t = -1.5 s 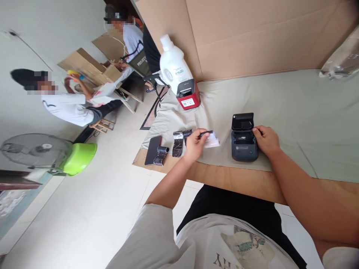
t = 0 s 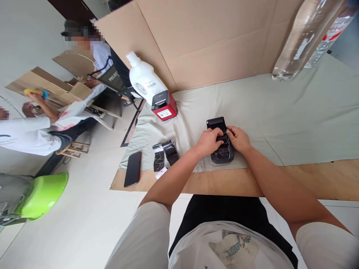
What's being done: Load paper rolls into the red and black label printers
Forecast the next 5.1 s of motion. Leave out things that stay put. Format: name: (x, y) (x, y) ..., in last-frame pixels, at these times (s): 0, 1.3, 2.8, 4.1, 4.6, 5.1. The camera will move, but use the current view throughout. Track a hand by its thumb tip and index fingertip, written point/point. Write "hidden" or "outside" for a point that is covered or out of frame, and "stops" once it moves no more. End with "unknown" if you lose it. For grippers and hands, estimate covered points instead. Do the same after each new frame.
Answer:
black label printer: (221, 146) (220, 149) hidden (289, 89) stops
red label printer: (164, 106) (164, 106) (164, 106) (169, 106) (224, 127) (225, 132)
left hand: (221, 143)/(223, 137) (217, 148)/(210, 134) (219, 149)/(218, 147) (175, 102)/(157, 97) (233, 139)/(217, 118) (227, 148)/(213, 132)
right hand: (227, 132)/(224, 128) (220, 144)/(222, 135) unknown

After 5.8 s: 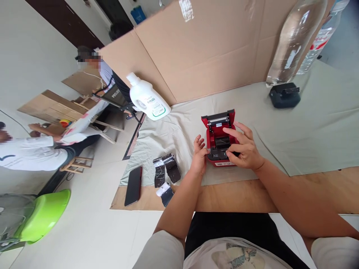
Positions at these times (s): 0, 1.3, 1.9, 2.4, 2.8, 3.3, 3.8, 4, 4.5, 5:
paper roll with black strip: (159, 172) (159, 172) (159, 172) (158, 168) (219, 183) (222, 148) (225, 151) (225, 151) hidden hidden
paper roll with black strip: (222, 142) (215, 147) (148, 178) (148, 169) stops
left hand: (207, 152)/(201, 136) (215, 144)/(215, 136) (152, 171)/(154, 161) (154, 161)/(156, 155) (220, 170)/(224, 160) (223, 144)/(226, 139) (210, 127)/(207, 114) (205, 142)/(207, 130) (210, 156)/(211, 146) (208, 153)/(211, 140)
right hand: (224, 154)/(229, 156) (239, 129)/(236, 134) (237, 130)/(237, 134) (236, 131)/(236, 133) (236, 131)/(235, 134) (236, 131)/(235, 133) (238, 129)/(236, 133) (244, 126)/(239, 131) (243, 138)/(234, 140) (239, 131)/(237, 136)

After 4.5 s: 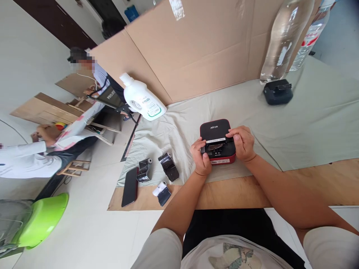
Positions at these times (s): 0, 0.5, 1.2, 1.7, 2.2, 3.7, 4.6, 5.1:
black label printer: (278, 92) (278, 92) (278, 92) (278, 92) (278, 92) (217, 140) (218, 142) (217, 149)
red label printer: (218, 142) (217, 141) (163, 118) (160, 116) stops
left hand: (204, 154)/(205, 144) (202, 151)/(206, 138) (151, 116)/(157, 115) (164, 120)/(165, 119) (204, 137)/(208, 139) (206, 134)/(206, 126) (205, 134)/(209, 130) (211, 144)/(212, 141)
right hand: (236, 135)/(227, 138) (233, 128)/(232, 133) (216, 143)/(215, 141) (216, 143)/(215, 143) (237, 128)/(237, 123) (213, 136)/(222, 123) (226, 124)/(227, 133) (219, 130)/(226, 139)

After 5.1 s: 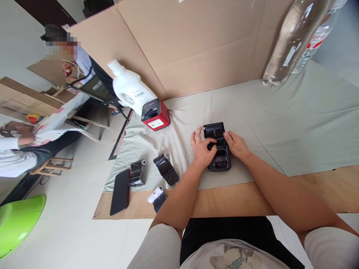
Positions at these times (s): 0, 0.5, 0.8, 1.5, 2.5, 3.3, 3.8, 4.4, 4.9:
paper roll with black strip: (219, 152) (216, 154) (218, 154) (141, 197) (138, 201) stops
paper roll with black strip: (166, 169) (166, 169) (166, 169) (166, 169) (207, 172) (218, 156) (219, 164) (223, 168) (224, 160)
left hand: (213, 146)/(214, 143) (215, 150)/(215, 147) (215, 150)/(214, 145) (137, 189)/(139, 186) (203, 173)/(205, 159) (213, 139)/(212, 136) (203, 138)/(205, 146) (216, 146)/(211, 139) (210, 140)/(207, 137)
right hand: (223, 132)/(229, 142) (222, 133)/(225, 142) (221, 132)/(225, 141) (222, 132)/(226, 141) (221, 133)/(224, 141) (221, 134)/(222, 140) (227, 129)/(222, 139) (216, 149)/(215, 138) (219, 141)/(220, 130)

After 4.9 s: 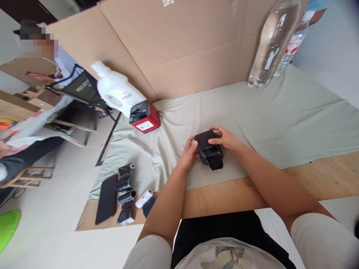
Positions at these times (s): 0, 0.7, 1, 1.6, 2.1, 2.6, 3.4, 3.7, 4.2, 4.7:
black label printer: (209, 148) (260, 99) (259, 99) (265, 99) stops
red label printer: (144, 117) (144, 117) (144, 117) (146, 115) (148, 118) (193, 140) (202, 146) stops
left hand: (199, 140)/(198, 137) (206, 144)/(205, 145) (206, 145)/(205, 145) (158, 113)/(143, 108) (156, 120)/(142, 118) (204, 152)/(188, 138) (186, 154)/(182, 144) (185, 155)/(181, 143) (185, 154)/(183, 145) (186, 155)/(183, 145)
right hand: (208, 141)/(209, 130) (263, 84)/(270, 81) (248, 106)/(261, 89) (216, 146)/(215, 136) (215, 144)/(214, 135) (216, 144)/(215, 134) (203, 168)/(202, 158) (205, 166)/(204, 157) (207, 166)/(204, 157) (207, 166)/(207, 154)

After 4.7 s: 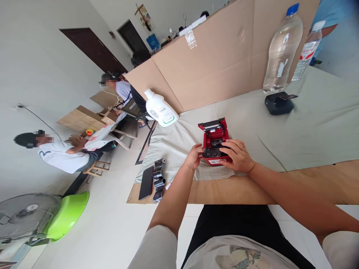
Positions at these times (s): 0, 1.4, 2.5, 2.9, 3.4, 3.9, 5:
paper roll with black strip: (215, 146) (172, 165) (175, 166) stops
paper roll with black strip: (159, 168) (159, 168) (176, 158) (217, 145) (217, 147) (218, 144) hidden
left hand: (203, 150)/(201, 144) (173, 159)/(173, 154) (171, 165)/(179, 154) (216, 142)/(222, 137) (216, 146)/(220, 146) (217, 136)/(224, 135) (206, 148)/(209, 142)
right hand: (220, 160)/(219, 150) (229, 151)/(227, 138) (229, 149)/(227, 138) (230, 149)/(228, 138) (229, 148)/(228, 138) (230, 149)/(227, 137) (218, 160)/(221, 140)

